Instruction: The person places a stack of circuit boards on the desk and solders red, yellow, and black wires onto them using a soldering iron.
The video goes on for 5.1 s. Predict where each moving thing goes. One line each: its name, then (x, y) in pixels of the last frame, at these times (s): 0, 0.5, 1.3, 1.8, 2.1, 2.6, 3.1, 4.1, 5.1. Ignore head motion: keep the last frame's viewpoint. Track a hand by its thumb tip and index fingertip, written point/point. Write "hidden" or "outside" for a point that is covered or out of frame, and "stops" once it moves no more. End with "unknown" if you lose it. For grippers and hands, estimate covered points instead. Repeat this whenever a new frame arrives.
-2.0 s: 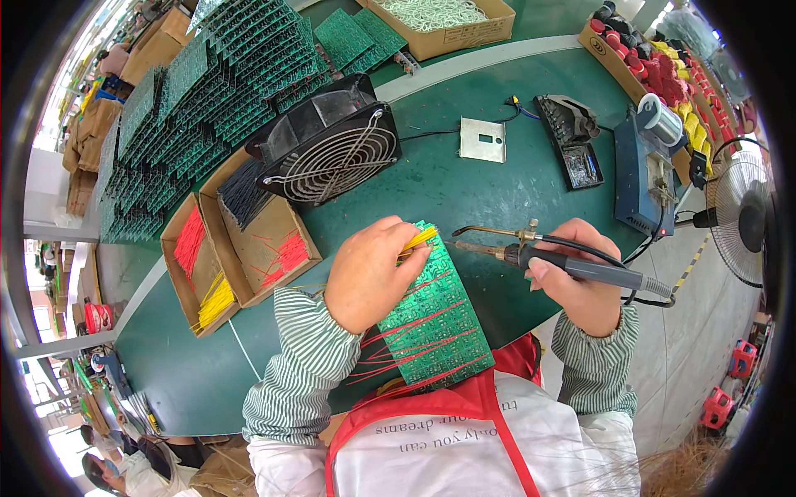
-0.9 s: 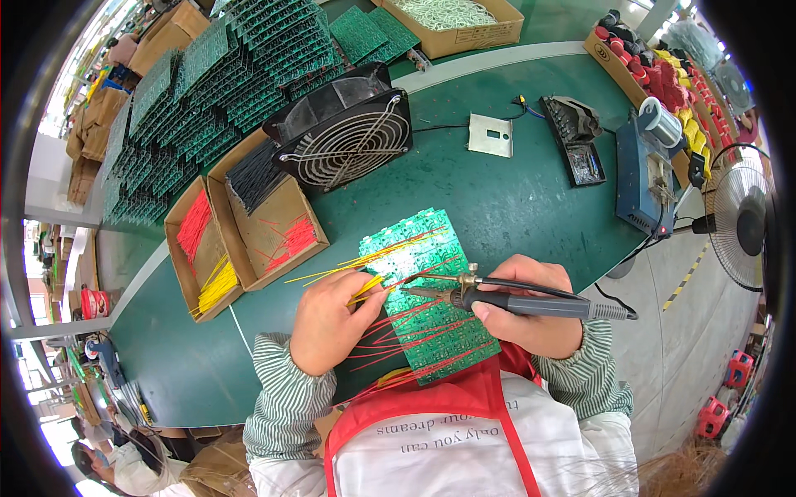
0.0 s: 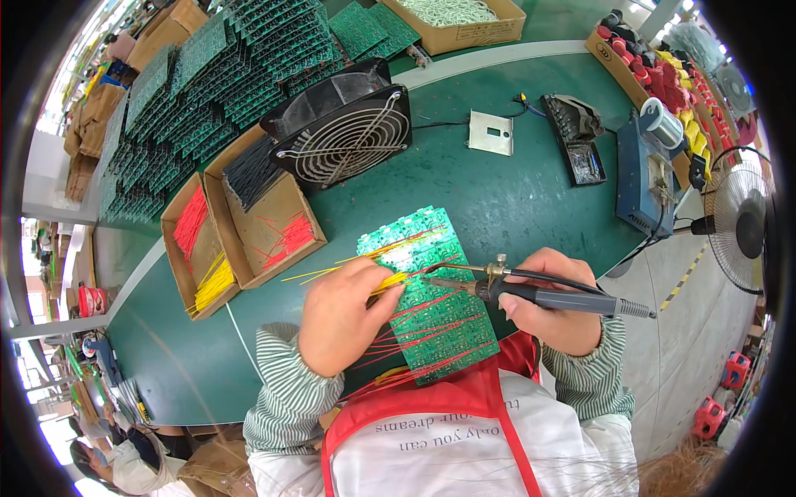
soldering iron: (542, 297) (544, 294) (557, 290) (566, 290) (575, 287) (576, 285) (580, 286) hidden (547, 326)
bunch of yellow wires: (391, 282) (397, 276) (420, 267) (396, 255) (410, 251) (439, 256) (435, 264) (383, 317) (408, 309)
left hand: (397, 291)/(386, 283) (403, 287)/(393, 282) (426, 277)/(416, 269) (396, 265)/(388, 257) (409, 261)/(401, 250) (443, 270)/(430, 257) (436, 274)/(426, 261) (392, 326)/(381, 316) (413, 316)/(405, 308)
right hand: (505, 303)/(517, 284) (505, 301)/(517, 281) (525, 294)/(536, 281) (537, 295)/(548, 279) (549, 291)/(559, 277) (547, 288)/(554, 272) (554, 290)/(563, 276) unknown

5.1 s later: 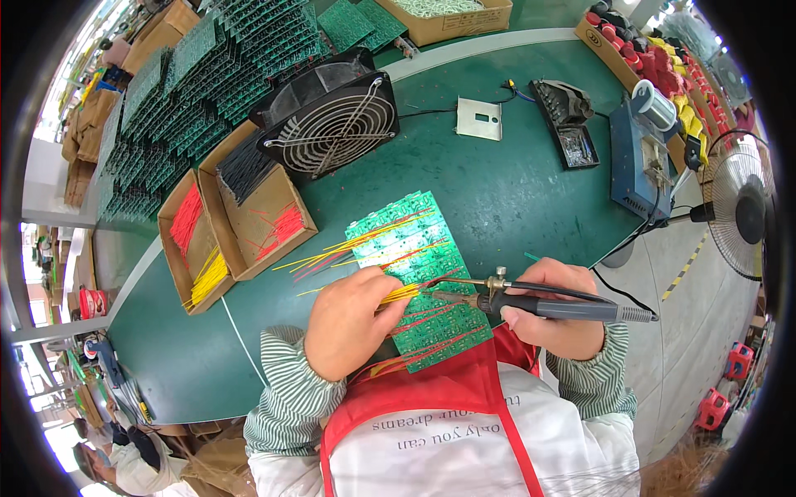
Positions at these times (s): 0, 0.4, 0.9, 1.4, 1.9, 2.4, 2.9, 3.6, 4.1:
soldering iron: (540, 307) (542, 304) (556, 300) (558, 300) (579, 296) (574, 292) (580, 294) (534, 345) (526, 343)
bunch of yellow wires: (398, 294) (399, 294) (419, 287) (426, 282) (390, 258) (442, 270) (444, 271) (381, 334) (390, 329)
left hand: (403, 301)/(395, 293) (403, 301)/(395, 295) (418, 297)/(409, 290) (428, 293)/(419, 284) (386, 265)/(379, 257) (447, 280)/(438, 274) (449, 279)/(440, 273) (389, 342)/(380, 337) (400, 336)/(392, 329)
right hand: (507, 313)/(519, 294) (508, 310)/(521, 293) (529, 307)/(542, 288) (526, 306)/(539, 290) (550, 302)/(562, 286) (548, 298)/(560, 282) (554, 297)/(566, 281) (500, 356)/(514, 337) (491, 350)/(505, 334)

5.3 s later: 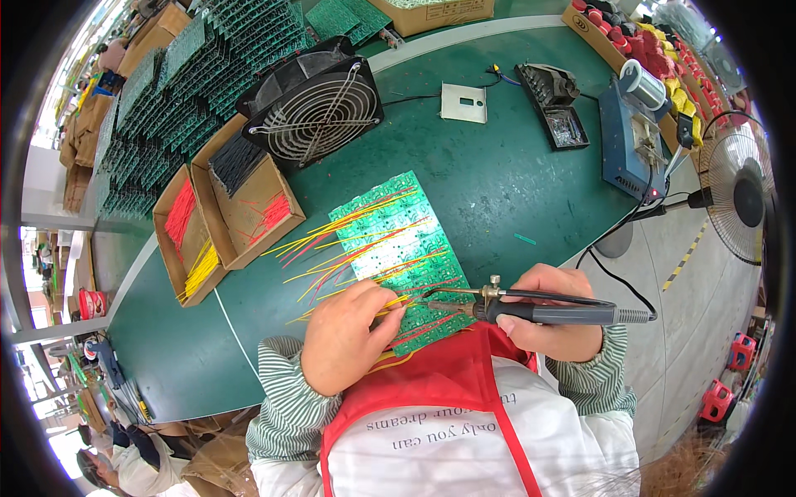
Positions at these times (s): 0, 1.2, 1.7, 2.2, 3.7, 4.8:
soldering iron: (537, 313) (559, 305) (574, 304) (580, 301) (529, 351) (552, 344)
bunch of yellow wires: (393, 304) (422, 294) (346, 258) (445, 282) (385, 341) hidden
left hand: (401, 314)/(390, 307) (421, 304)/(415, 296) (348, 276)/(339, 269) (448, 292)/(439, 284) (392, 347)/(385, 344) (410, 343)/(405, 338)
right hand: (501, 321)/(517, 302) (526, 311)/(539, 294) (546, 310)/(559, 292) (551, 305)/(565, 291) (496, 363)/(510, 344) (521, 352)/(535, 333)

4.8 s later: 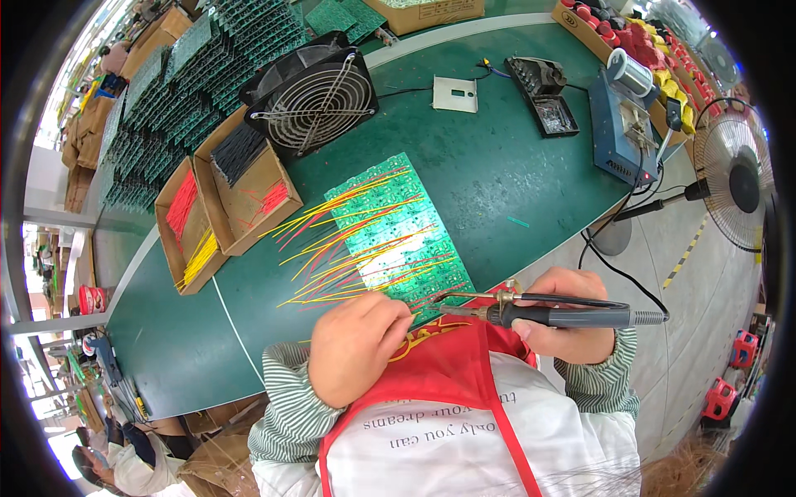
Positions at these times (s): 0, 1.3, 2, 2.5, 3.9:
soldering iron: (550, 317) (477, 282) (409, 242) (436, 240) (595, 262)
few yellow wires: hidden (209, 239) hidden hidden (389, 281)
left hand: (405, 322)/(400, 316) (200, 248)/(198, 244) (189, 226)/(192, 221) (176, 219)/(176, 223) (394, 285)/(386, 282)
right hand: (518, 326)/(532, 306) (441, 279)/(449, 250) (393, 258)/(407, 230) (413, 262)/(438, 229) (569, 262)/(578, 242)

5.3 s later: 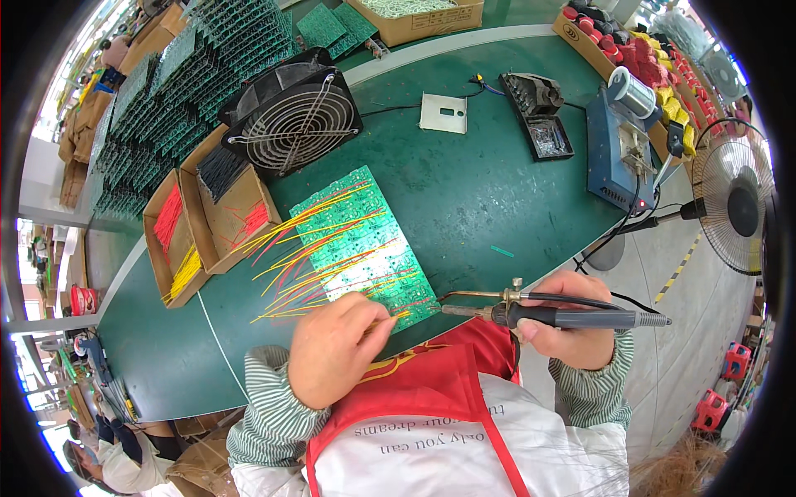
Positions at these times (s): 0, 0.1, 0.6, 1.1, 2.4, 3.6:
soldering iron: (555, 317) (559, 316) (555, 311) (565, 302) (517, 211) (522, 226)
few yellow wires: (393, 318) (374, 294) (418, 305) (418, 304) hidden hidden
left hand: (384, 323)/(378, 320) (376, 313)/(371, 309) (413, 313)/(405, 309) (413, 312)/(406, 308) (242, 181)/(232, 175) (220, 178)/(225, 175)
right hand: (520, 327)/(533, 307) (527, 326)/(539, 308) (521, 319)/(530, 303) (534, 312)/(543, 295) (491, 213)/(498, 200) (502, 227)/(508, 214)

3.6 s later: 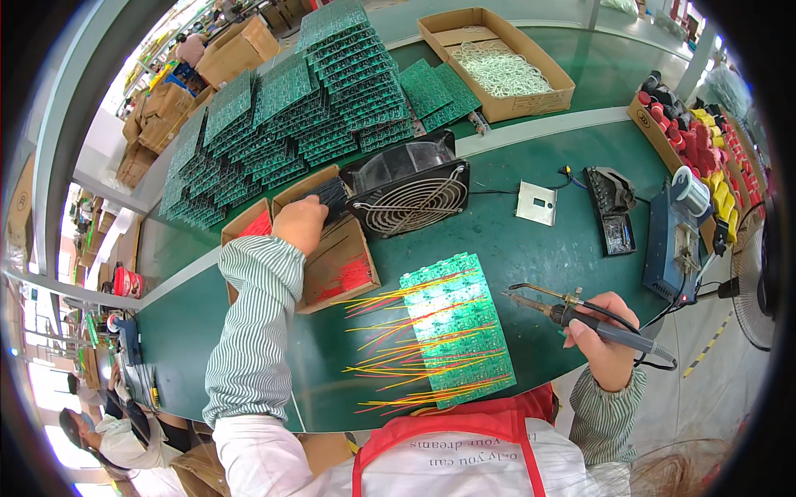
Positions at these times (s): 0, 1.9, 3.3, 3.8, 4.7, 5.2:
soldering iron: (591, 324) (596, 318) (550, 323) (523, 310) (540, 308) (538, 305)
bunch of black wires: (326, 199) (319, 205) (393, 305) (392, 298) (348, 272) (416, 294)
left hand: (315, 221)/(318, 219) (315, 232)/(312, 234) (405, 306)/(395, 299) (407, 307)/(398, 299) (364, 283)/(357, 276) (425, 302)/(416, 294)
right hand: (576, 324)/(581, 313) (577, 316)/(584, 306) (518, 327)/(527, 309) (489, 315)/(497, 304) (509, 314)/(518, 301) (510, 309)/(517, 299)

